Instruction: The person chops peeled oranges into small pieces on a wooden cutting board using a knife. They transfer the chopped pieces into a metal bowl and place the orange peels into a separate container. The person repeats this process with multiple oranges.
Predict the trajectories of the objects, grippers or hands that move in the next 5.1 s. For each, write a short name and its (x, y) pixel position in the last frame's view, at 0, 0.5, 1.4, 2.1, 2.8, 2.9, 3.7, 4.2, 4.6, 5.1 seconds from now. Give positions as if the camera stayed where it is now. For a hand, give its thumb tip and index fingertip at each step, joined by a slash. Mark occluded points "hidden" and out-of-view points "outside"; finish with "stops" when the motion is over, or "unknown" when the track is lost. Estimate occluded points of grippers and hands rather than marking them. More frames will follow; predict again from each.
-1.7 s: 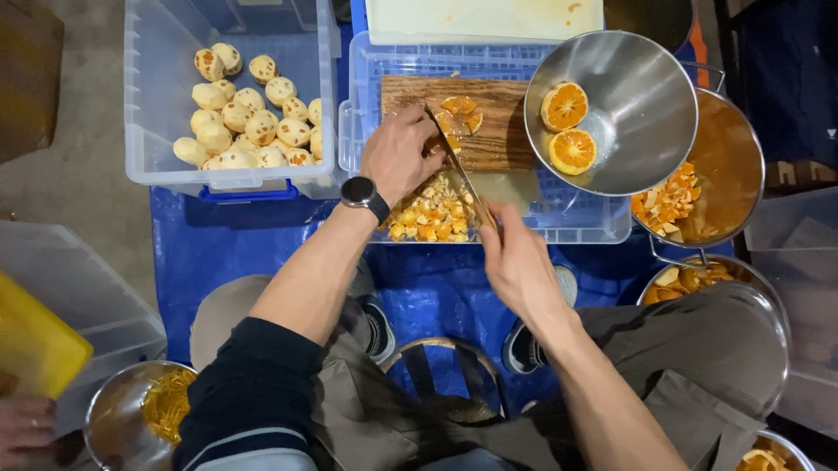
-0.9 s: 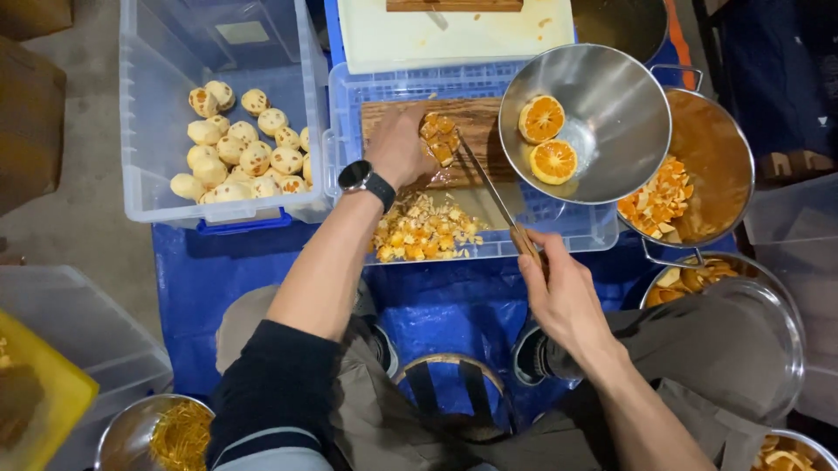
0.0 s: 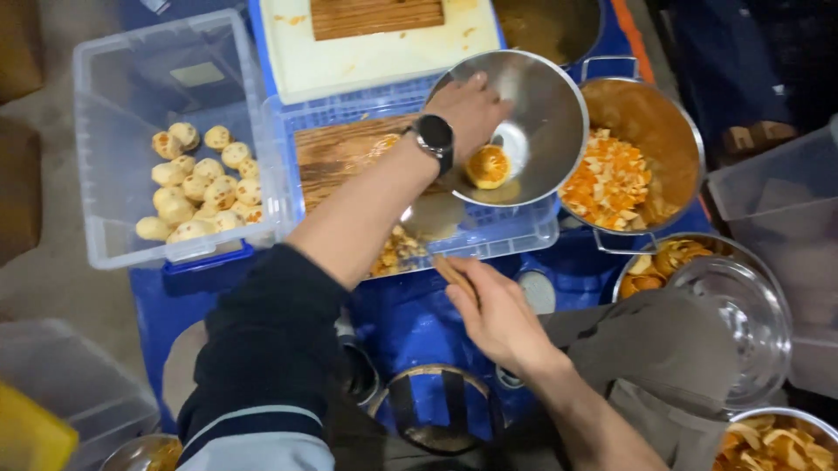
knife with wooden handle: (429, 254) (430, 260) (394, 205) (371, 215) (378, 234) (391, 250) (331, 203) (379, 251) (373, 240) (389, 231)
peeled orange half with white pith: (467, 138) (473, 143) (333, 173) (347, 168) (351, 165) (349, 168) stops
left hand: (486, 121)/(504, 111) (470, 129)/(475, 111) (329, 176)/(317, 156) (348, 187)/(336, 163) (352, 185)/(344, 170) (351, 185)/(341, 169) (339, 192)/(332, 181) (341, 192)/(328, 185) (336, 194)/(326, 186) (335, 196)/(324, 189)
right hand: (452, 287)/(446, 260) (452, 292)/(444, 263) (429, 254)/(432, 233) (404, 268)/(406, 244) (402, 285)/(409, 262) (413, 300)/(419, 275) (361, 242)/(364, 221) (411, 307)/(416, 285) (405, 293)/(412, 267) (420, 286)/(428, 260)

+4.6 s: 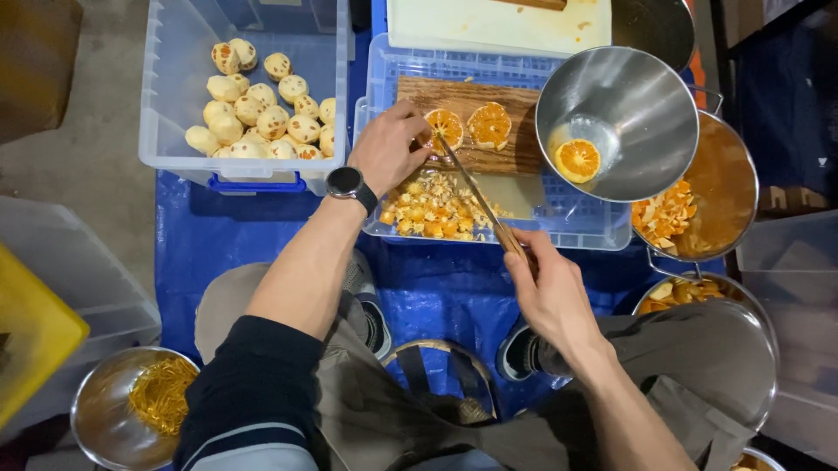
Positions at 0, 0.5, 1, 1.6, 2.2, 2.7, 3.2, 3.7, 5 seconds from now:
knife with wooden handle: (482, 200) (496, 195) (510, 204) (484, 183) (471, 176) (471, 183) (475, 172) (459, 178) (531, 200)
peeled orange half with white pith: (443, 131) (444, 131) (455, 136) (440, 135) (445, 137) (446, 136) (440, 141) (437, 136) (460, 120)
left hand: (432, 149)/(425, 139) (428, 152)/(421, 141) (431, 144)/(473, 114) (437, 161)/(432, 117) (439, 156)/(442, 131) (443, 154)/(443, 135) (439, 155)/(438, 132) (432, 156)/(426, 137) (442, 131)/(436, 129)
right hand: (508, 258)/(510, 236) (520, 254)/(524, 233) (534, 266)/(534, 243) (500, 240)/(505, 220) (486, 233)/(488, 213) (485, 242)/(488, 223) (487, 230)/(490, 211) (469, 229)/(474, 210) (535, 248)/(542, 226)

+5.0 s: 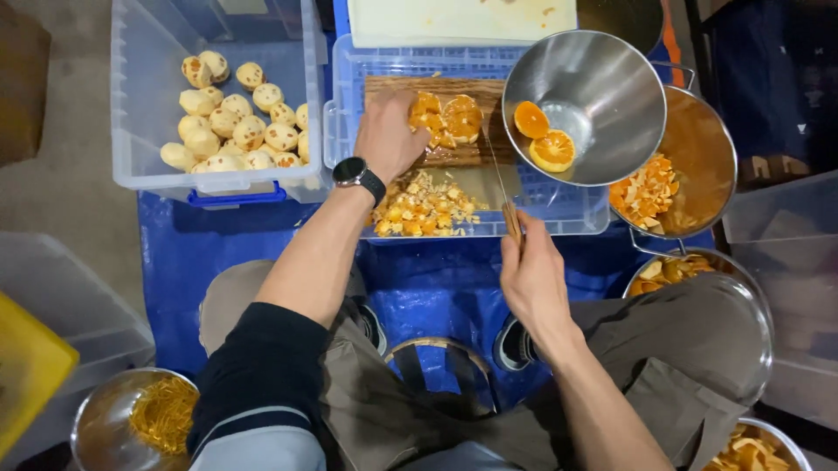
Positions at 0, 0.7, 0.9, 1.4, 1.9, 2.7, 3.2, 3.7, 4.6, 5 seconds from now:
knife with wooden handle: (503, 190) (504, 172) (500, 178) (481, 179) (490, 159) (722, 197) (754, 168) (523, 181) (505, 192) (578, 170)
sliced peeled orange half: (461, 118) (468, 104) (469, 104) (458, 100) (456, 79) hidden hidden hidden hidden hidden
left hand: (411, 128)/(404, 126) (478, 100)/(465, 89) (473, 100)/(467, 91) (465, 92)/(468, 84) (468, 68)/(467, 59) (742, 95)/(747, 88) (718, 45)/(718, 30) (453, 157)/(450, 124) (467, 133)/(460, 116) (554, 64)/(552, 54)
right hand: (509, 238)/(516, 216) (515, 210)/(508, 192) (507, 218)/(502, 195) (488, 217)/(482, 186) (498, 203)/(503, 165) (726, 230)/(714, 228) (746, 208)/(729, 206) (561, 256)/(558, 233) (533, 243)/(525, 229) (604, 239)/(597, 206)

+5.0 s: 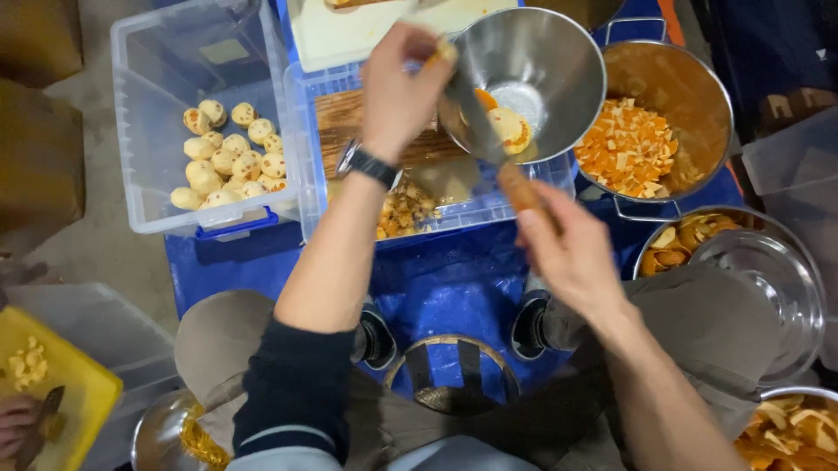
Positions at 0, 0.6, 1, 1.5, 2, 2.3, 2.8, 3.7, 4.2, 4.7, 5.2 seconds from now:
knife with wooden handle: (495, 150) (736, 150) (652, 154) (635, 151) (675, 154) (703, 117) (683, 67) (391, 166) (412, 199) (386, 176) (358, 144)
bright orange half: (484, 101) (484, 101) (484, 101) (484, 101) (505, 110) (517, 115) (400, 128) (383, 139) (382, 140) (386, 139) (390, 138)
left hand: (449, 53)/(443, 44) (662, 46)/(660, 36) (517, 71)/(519, 59) (496, 110)/(507, 93) (500, 135)/(515, 116) (515, 115)/(511, 118) (404, 128)/(400, 118) (377, 138)/(363, 133) (381, 138)/(366, 136) (372, 141)/(367, 135) (368, 141)/(368, 134)
right hand: (528, 215)/(526, 182) (748, 185)/(734, 179) (664, 160)/(674, 154) (646, 150)/(658, 153) (703, 169)/(698, 150) (747, 137)/(746, 124) (679, 132)/(697, 88) (413, 220)/(417, 184) (441, 261)/(443, 221) (416, 235)/(417, 196) (388, 203)/(385, 168)

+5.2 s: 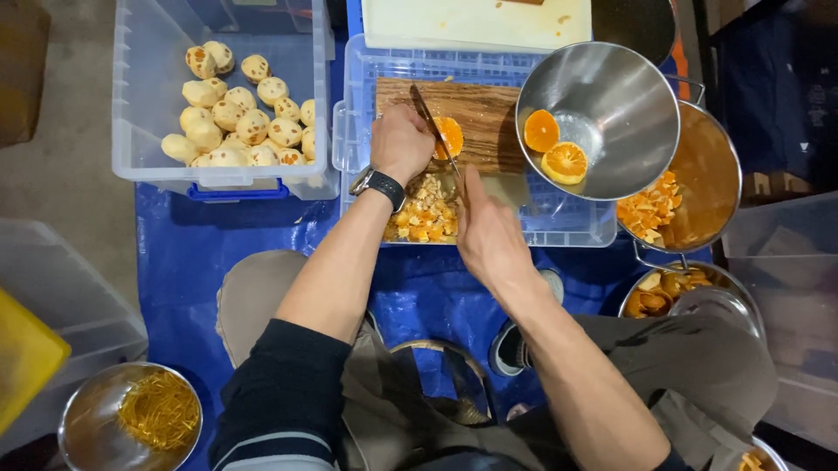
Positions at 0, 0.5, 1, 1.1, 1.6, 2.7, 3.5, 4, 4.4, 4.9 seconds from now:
knife with wooden handle: (440, 141) (494, 239) (510, 217) (501, 189) (482, 183) (479, 207) (454, 162) (468, 208) (502, 193) (509, 201)
bright orange half: (445, 137) (443, 138) (449, 144) (452, 138) (452, 140) (455, 138) (451, 138) (454, 137) (459, 131) (485, 128)
left hand: (426, 136)/(425, 128) (414, 134)/(419, 130) (433, 162)/(449, 125) (449, 162)/(440, 126) (452, 161)/(447, 133) (448, 153)/(447, 142) (440, 154)/(433, 145) (438, 156)/(433, 144) (443, 152)/(440, 127) (502, 106)/(514, 89)
right hand: (460, 211)/(458, 173) (517, 304)/(524, 257) (518, 290)/(531, 246) (505, 260)/(521, 221) (490, 250)/(502, 209) (490, 273)/(497, 233) (461, 226)/(464, 188) (481, 270)/(488, 230) (514, 261)/(524, 219) (523, 252)/(521, 211)

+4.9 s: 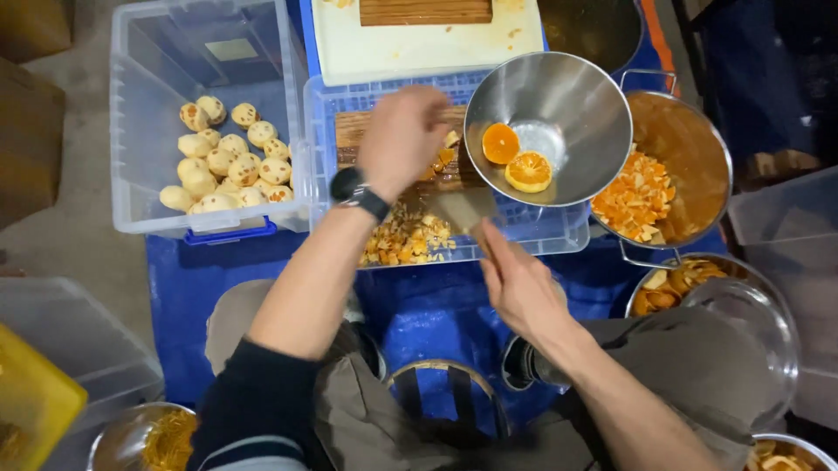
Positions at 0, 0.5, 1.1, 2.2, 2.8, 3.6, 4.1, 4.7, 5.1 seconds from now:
knife with wooden handle: (465, 216) (481, 215) (482, 233) (472, 209) (485, 235) (469, 231) (435, 203) (395, 191) (421, 242)
small orange half: (499, 143) (487, 131) (467, 111) (380, 166) (384, 168) (390, 170) (394, 171) stops
left hand: (445, 126)/(455, 108) (511, 135)/(509, 132) (478, 119)/(469, 93) (433, 189)/(440, 181) (405, 151)/(413, 101) (382, 186)/(377, 153) (395, 175)/(378, 162) (395, 168)/(377, 167) (390, 168)/(374, 168)
right hand: (485, 265)/(479, 224) (488, 247)/(487, 213) (510, 276)/(500, 235) (475, 271)/(491, 226) (495, 308)/(513, 265) (478, 289)/(490, 245) (453, 267)/(464, 231) (405, 252)/(415, 219) (439, 310)/(449, 271)

